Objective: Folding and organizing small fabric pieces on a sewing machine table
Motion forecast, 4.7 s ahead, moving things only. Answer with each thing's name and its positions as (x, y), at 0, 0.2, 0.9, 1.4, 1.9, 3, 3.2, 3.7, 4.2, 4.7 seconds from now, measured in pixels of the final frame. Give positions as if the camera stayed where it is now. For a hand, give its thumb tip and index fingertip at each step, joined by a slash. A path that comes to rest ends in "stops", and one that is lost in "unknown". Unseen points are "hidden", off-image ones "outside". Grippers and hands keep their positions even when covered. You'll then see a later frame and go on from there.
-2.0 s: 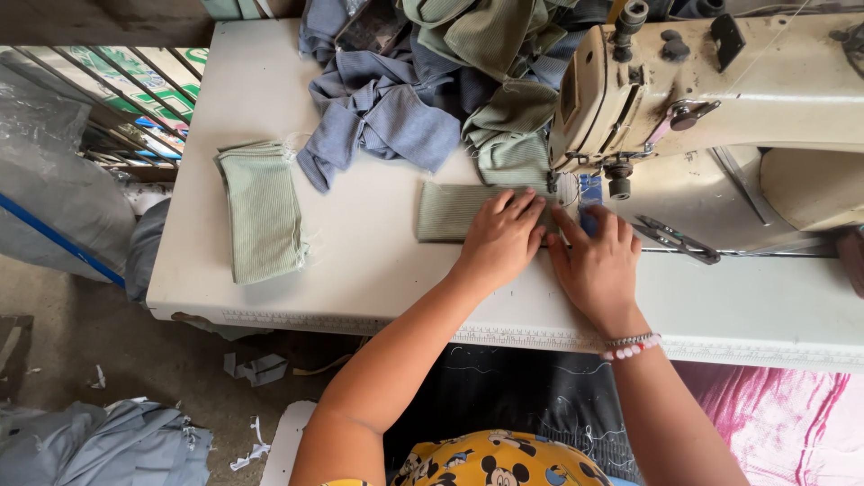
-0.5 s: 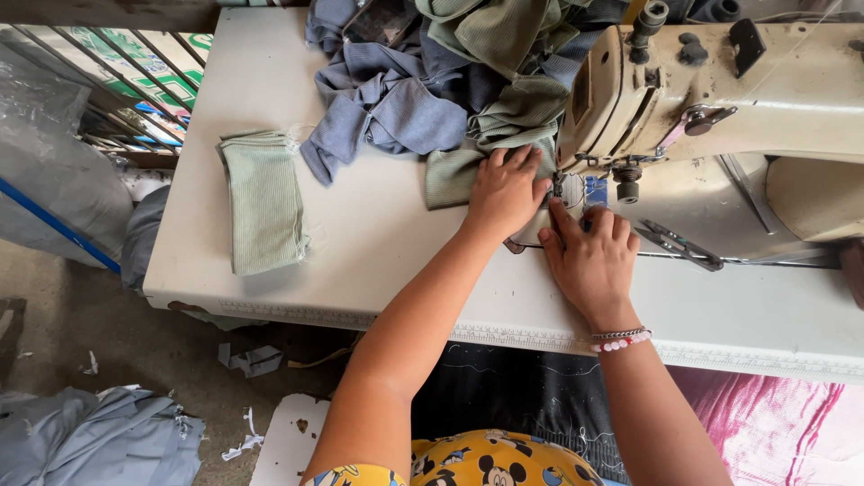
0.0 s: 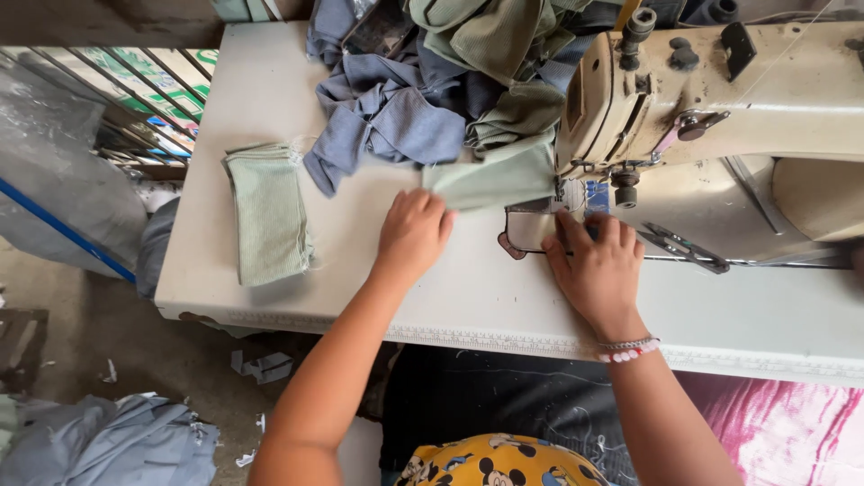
light green ribbed fabric strip: (489, 181) (497, 227) (534, 253) (535, 250) (534, 233) (519, 172) (519, 161) (521, 153) (520, 166) (507, 181)
left hand: (452, 214)/(439, 215) (492, 316)/(476, 299) (550, 318)/(551, 295) (549, 312)/(549, 290) (548, 288)/(547, 266) (542, 216)/(546, 195) (541, 205)/(546, 185) (538, 184)/(543, 166) (540, 207)/(523, 183) (546, 232)/(549, 211)
right hand: (546, 241)/(564, 215) (562, 257)/(578, 226) (563, 342)/(566, 323) (559, 330)/(569, 318) (557, 308)/(565, 295) (544, 246)/(556, 221) (545, 245)/(557, 214) (543, 248)/(559, 219) (551, 248)/(567, 223) (558, 251)/(566, 238)

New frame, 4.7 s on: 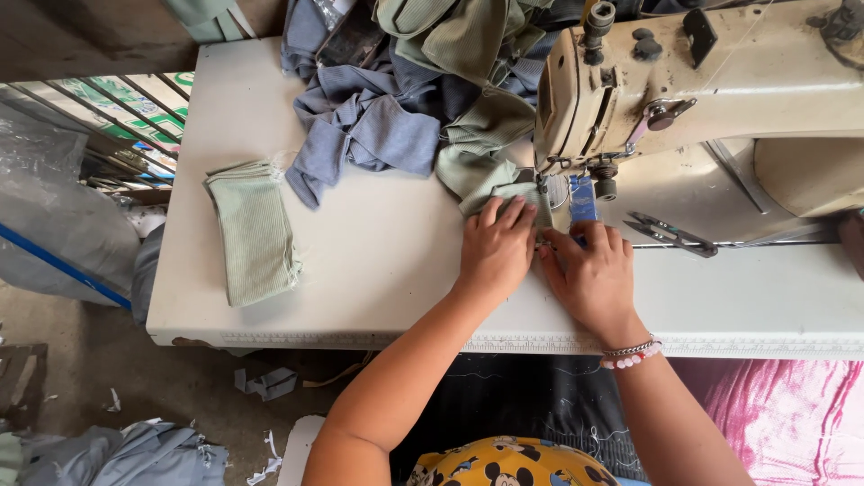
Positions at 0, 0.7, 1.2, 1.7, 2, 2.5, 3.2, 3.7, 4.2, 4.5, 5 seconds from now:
light green ribbed fabric strip: (489, 182) (492, 164) (490, 155) stops
light green ribbed fabric strip: (252, 232) (252, 232) (252, 232) (251, 236) (250, 244) (512, 313) (484, 234) (476, 215) (473, 216) (475, 216) (474, 205)
left hand: (530, 230)/(532, 209) (529, 201)/(529, 181) (522, 194)/(513, 161) (275, 304)/(265, 287) (249, 281)/(245, 277) (518, 293)/(496, 284) (441, 223)/(428, 196) (537, 234)/(540, 207) (536, 229)/(534, 201) (535, 234)/(533, 203) (530, 220)/(532, 190)
right hand: (544, 248)/(551, 234) (534, 233)/(544, 209) (534, 233)/(556, 206) (532, 238)/(553, 212) (537, 242)/(555, 221) (519, 356)/(498, 293) (537, 237)/(546, 208) (549, 231)/(566, 197) (546, 243)/(547, 229) (544, 243)/(547, 229) (539, 238)/(546, 219)

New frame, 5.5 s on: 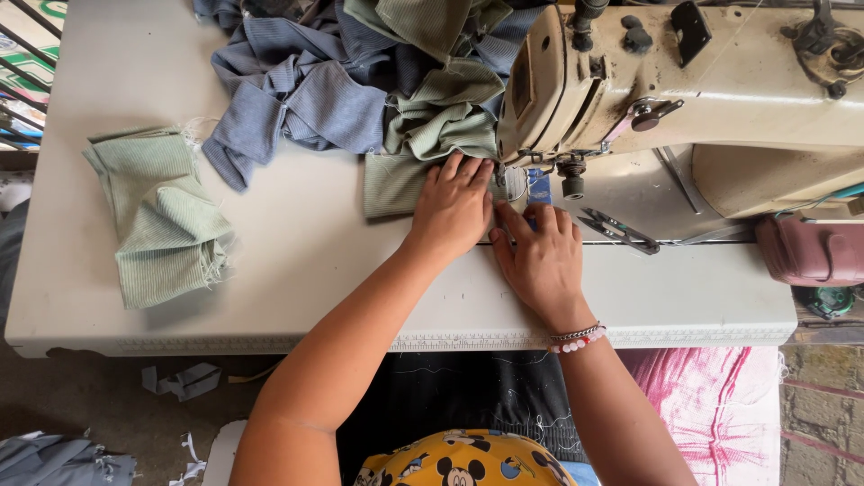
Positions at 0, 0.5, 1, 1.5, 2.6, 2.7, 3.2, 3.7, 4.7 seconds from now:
light green ribbed fabric strip: (432, 185) (431, 179) (429, 179) (430, 173) (438, 173) (439, 173) (434, 170) (426, 178) (481, 250)
black metal thread snips: (620, 231) (620, 231) (620, 231) (617, 211) (552, 179) (550, 181) (588, 172) (602, 179) (602, 179)
left hand: (487, 197)/(489, 165) (490, 185)/(488, 166) (486, 182)/(485, 166) (490, 153)/(492, 135) (496, 141)/(490, 134) (499, 138)/(491, 134) (450, 119)/(436, 112) (386, 203)/(378, 200) (493, 307)/(495, 287)
right hand: (495, 232)/(503, 206) (493, 231)/(500, 202) (510, 240)/(520, 204) (619, 210)/(627, 212) (536, 179)/(550, 204) (537, 180)/(547, 202) (559, 193)/(578, 181) (388, 271)/(393, 219) (498, 352)/(510, 317)

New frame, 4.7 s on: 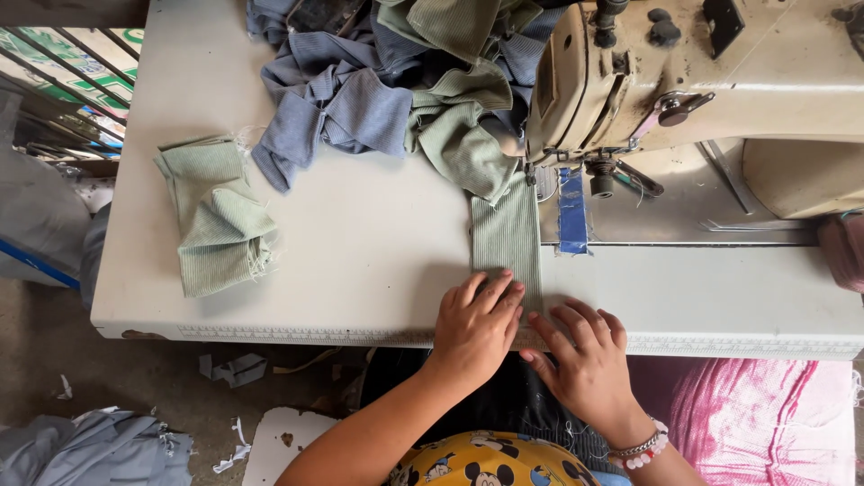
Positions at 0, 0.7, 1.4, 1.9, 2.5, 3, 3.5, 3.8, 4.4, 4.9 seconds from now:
light green ribbed fabric strip: (506, 250) (503, 240) (496, 193) (485, 159) (484, 140) (482, 154) (477, 161) (472, 158) (471, 127) (474, 140)
left hand: (518, 307)/(520, 287) (516, 280)/(516, 257) (512, 229)/(515, 207) (507, 198)/(514, 178) (510, 175)/(515, 155) (515, 194)/(486, 187) (515, 218)/(517, 195) (516, 211)/(516, 188) (517, 160)/(515, 137) (266, 242)/(255, 198)
right hand: (522, 352)/(535, 317) (516, 325)/(531, 287) (515, 268)/(530, 231) (513, 236)/(530, 203) (510, 229)/(530, 195) (520, 233)/(530, 205) (523, 248)/(532, 221) (521, 242)/(533, 216) (512, 245)/(529, 208) (508, 245)/(529, 210)

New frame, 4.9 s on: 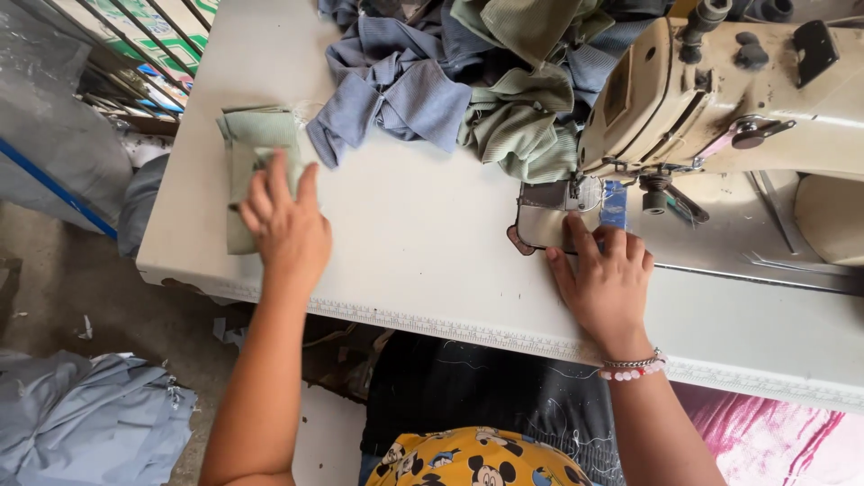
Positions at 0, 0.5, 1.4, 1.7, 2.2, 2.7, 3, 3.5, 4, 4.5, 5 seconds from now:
light green ribbed fabric strip: (259, 175) (265, 176) (499, 232) (503, 231) (502, 209) (503, 207) (502, 205) (502, 183) (502, 174) stops
left hand: (313, 213)/(312, 169) (298, 152)/(293, 148) (436, 193)/(432, 158) (518, 200)/(513, 208) (568, 224)/(569, 191) (562, 232)/(566, 203) (560, 228)/(565, 201) (567, 199)/(568, 175) (567, 181)/(564, 162) stops
right hand: (548, 250)/(574, 218) (554, 251)/(575, 226) (574, 233)/(589, 217) (574, 224)/(584, 205) (575, 235)/(582, 217) (568, 256)/(570, 236) (565, 250)/(573, 232) (561, 232)/(575, 209) stops

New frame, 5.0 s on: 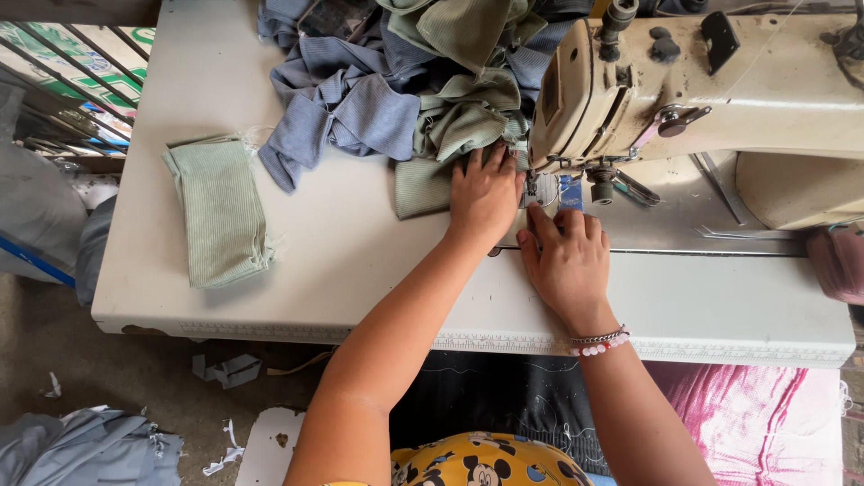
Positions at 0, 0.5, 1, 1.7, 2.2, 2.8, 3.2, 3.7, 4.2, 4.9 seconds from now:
light green ribbed fabric strip: (456, 181) (457, 182) (472, 219) (512, 246) (509, 235) (503, 200) (494, 167) (488, 149) (487, 142) (488, 168)
left hand: (523, 175)/(514, 164) (520, 180)/(512, 165) (473, 314)/(462, 294) (526, 312)/(526, 289) (523, 291)/(520, 268) (521, 239)/(519, 218) (517, 211)/(517, 190) (515, 186)/(517, 167) (516, 180)/(513, 162) (519, 222)/(522, 199)
right hand: (521, 233)/(536, 210) (522, 233)/(535, 210) (536, 262)/(542, 235) (538, 340)/(541, 320) (533, 319)/(537, 296) (526, 272)/(534, 249) (525, 242)/(534, 221) (525, 232)/(532, 209) (524, 236)/(532, 210) (529, 247)/(534, 225)

